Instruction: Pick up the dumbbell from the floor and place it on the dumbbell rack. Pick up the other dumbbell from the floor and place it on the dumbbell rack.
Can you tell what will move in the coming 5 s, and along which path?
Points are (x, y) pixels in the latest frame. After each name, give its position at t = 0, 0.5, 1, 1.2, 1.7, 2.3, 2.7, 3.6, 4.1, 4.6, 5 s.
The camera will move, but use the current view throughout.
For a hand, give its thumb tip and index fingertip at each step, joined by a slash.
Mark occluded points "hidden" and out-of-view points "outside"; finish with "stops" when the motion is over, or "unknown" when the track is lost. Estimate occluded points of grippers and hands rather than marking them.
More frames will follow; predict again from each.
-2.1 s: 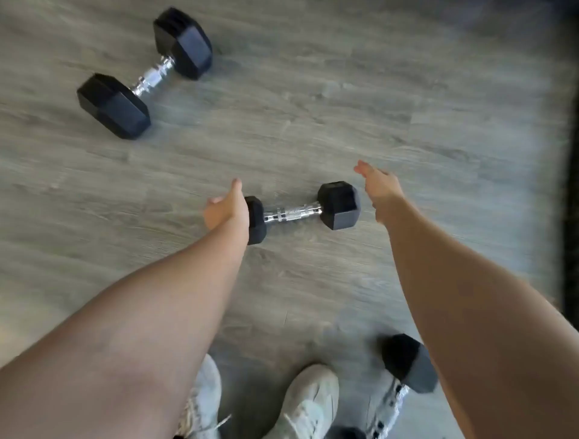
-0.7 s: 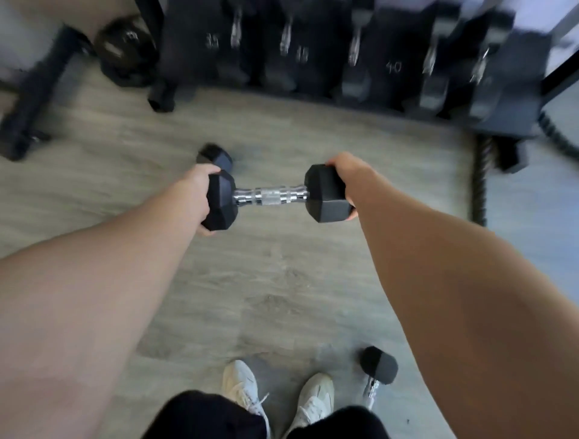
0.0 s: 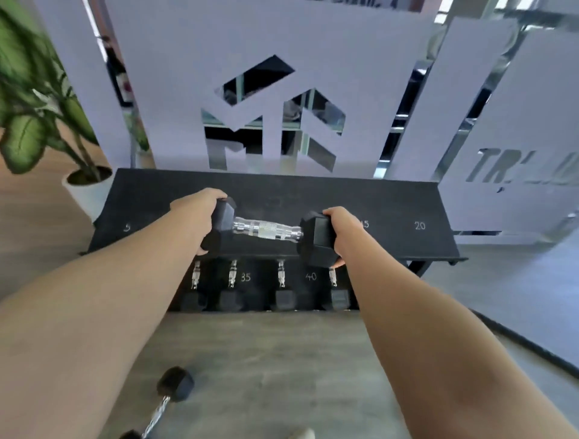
small black hex dumbbell: (267, 230) (310, 174) (316, 197) (316, 206) (317, 214) stops
left hand: (235, 199)/(223, 211) (305, 147)/(292, 152) (323, 171)/(306, 170) (323, 181)/(307, 179) (322, 175)/(309, 170) (367, 132)/(363, 137) (499, 149)/(499, 134) unknown
right hand: (322, 214)/(323, 221) (339, 186)/(338, 195) (334, 215)/(331, 225) (333, 223)/(330, 232) (347, 214)/(347, 210) (405, 162)/(404, 163) (527, 195)/(554, 195) unknown

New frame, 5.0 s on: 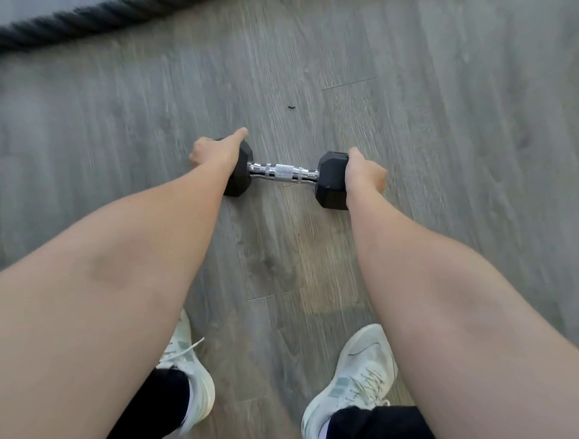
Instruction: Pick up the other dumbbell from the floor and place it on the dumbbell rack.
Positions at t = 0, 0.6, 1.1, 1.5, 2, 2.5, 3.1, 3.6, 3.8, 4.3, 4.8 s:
right hand: (350, 148)/(348, 165) (338, 153)/(346, 169) unknown

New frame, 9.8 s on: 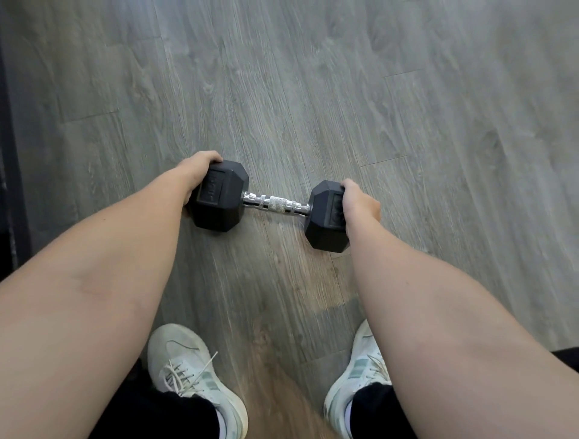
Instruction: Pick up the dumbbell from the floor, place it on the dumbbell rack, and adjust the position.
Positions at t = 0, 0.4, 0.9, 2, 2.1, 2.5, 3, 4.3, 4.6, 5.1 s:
large black hex dumbbell marked 30: (277, 205) (275, 204) (276, 206) (123, 219) (65, 219) outside outside outside outside outside
left hand: (226, 159)/(221, 175) (224, 162)/(220, 181) (224, 161)/(222, 179) outside outside outside outside outside outside outside
right hand: (342, 180)/(342, 200) (336, 184)/(328, 198) (339, 185)/(332, 199) (222, 161)/(223, 185) (192, 144)/(194, 168) (143, 150)/(143, 182) outside outside outside outside

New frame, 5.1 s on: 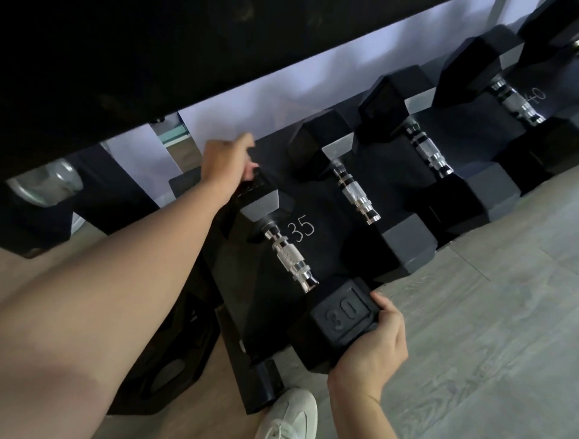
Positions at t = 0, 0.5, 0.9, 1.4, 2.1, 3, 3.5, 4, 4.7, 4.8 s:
large black hex dumbbell marked 30: (290, 258) (289, 258) (290, 257) (286, 231) (297, 218) (267, 232) (267, 238) (265, 238) (267, 242) (267, 243)
left hand: (246, 145)/(254, 162) (254, 164)/(247, 191) (251, 167)/(251, 193) (246, 151)/(244, 171) (248, 128)/(235, 152) (231, 151)/(238, 157) (231, 150)/(234, 163) (230, 151)/(232, 162) (225, 156)/(221, 162) (227, 157)/(222, 162)
right hand: (381, 314)/(367, 291) (377, 315)/(367, 296) (366, 301)/(363, 288) (355, 275)/(352, 264) (345, 255)/(329, 244) (276, 283)/(273, 276) (294, 258)/(288, 260) (305, 261)/(294, 265) (300, 258)/(300, 267) (300, 259)/(302, 269)

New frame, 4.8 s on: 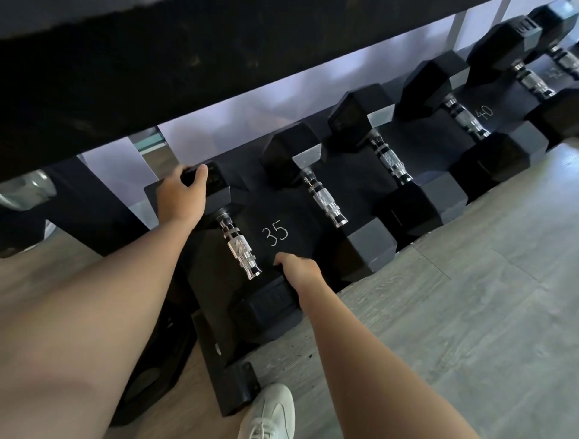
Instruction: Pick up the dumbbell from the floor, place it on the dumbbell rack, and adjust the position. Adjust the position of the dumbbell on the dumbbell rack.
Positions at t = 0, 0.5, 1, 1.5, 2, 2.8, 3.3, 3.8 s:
large black hex dumbbell marked 30: (239, 246) (240, 225) (240, 225) (240, 225) hidden hidden hidden hidden
left hand: (201, 166)/(197, 170) (317, 128)/(311, 130) unknown
right hand: (273, 262)/(275, 271) (400, 182)/(386, 190) unknown

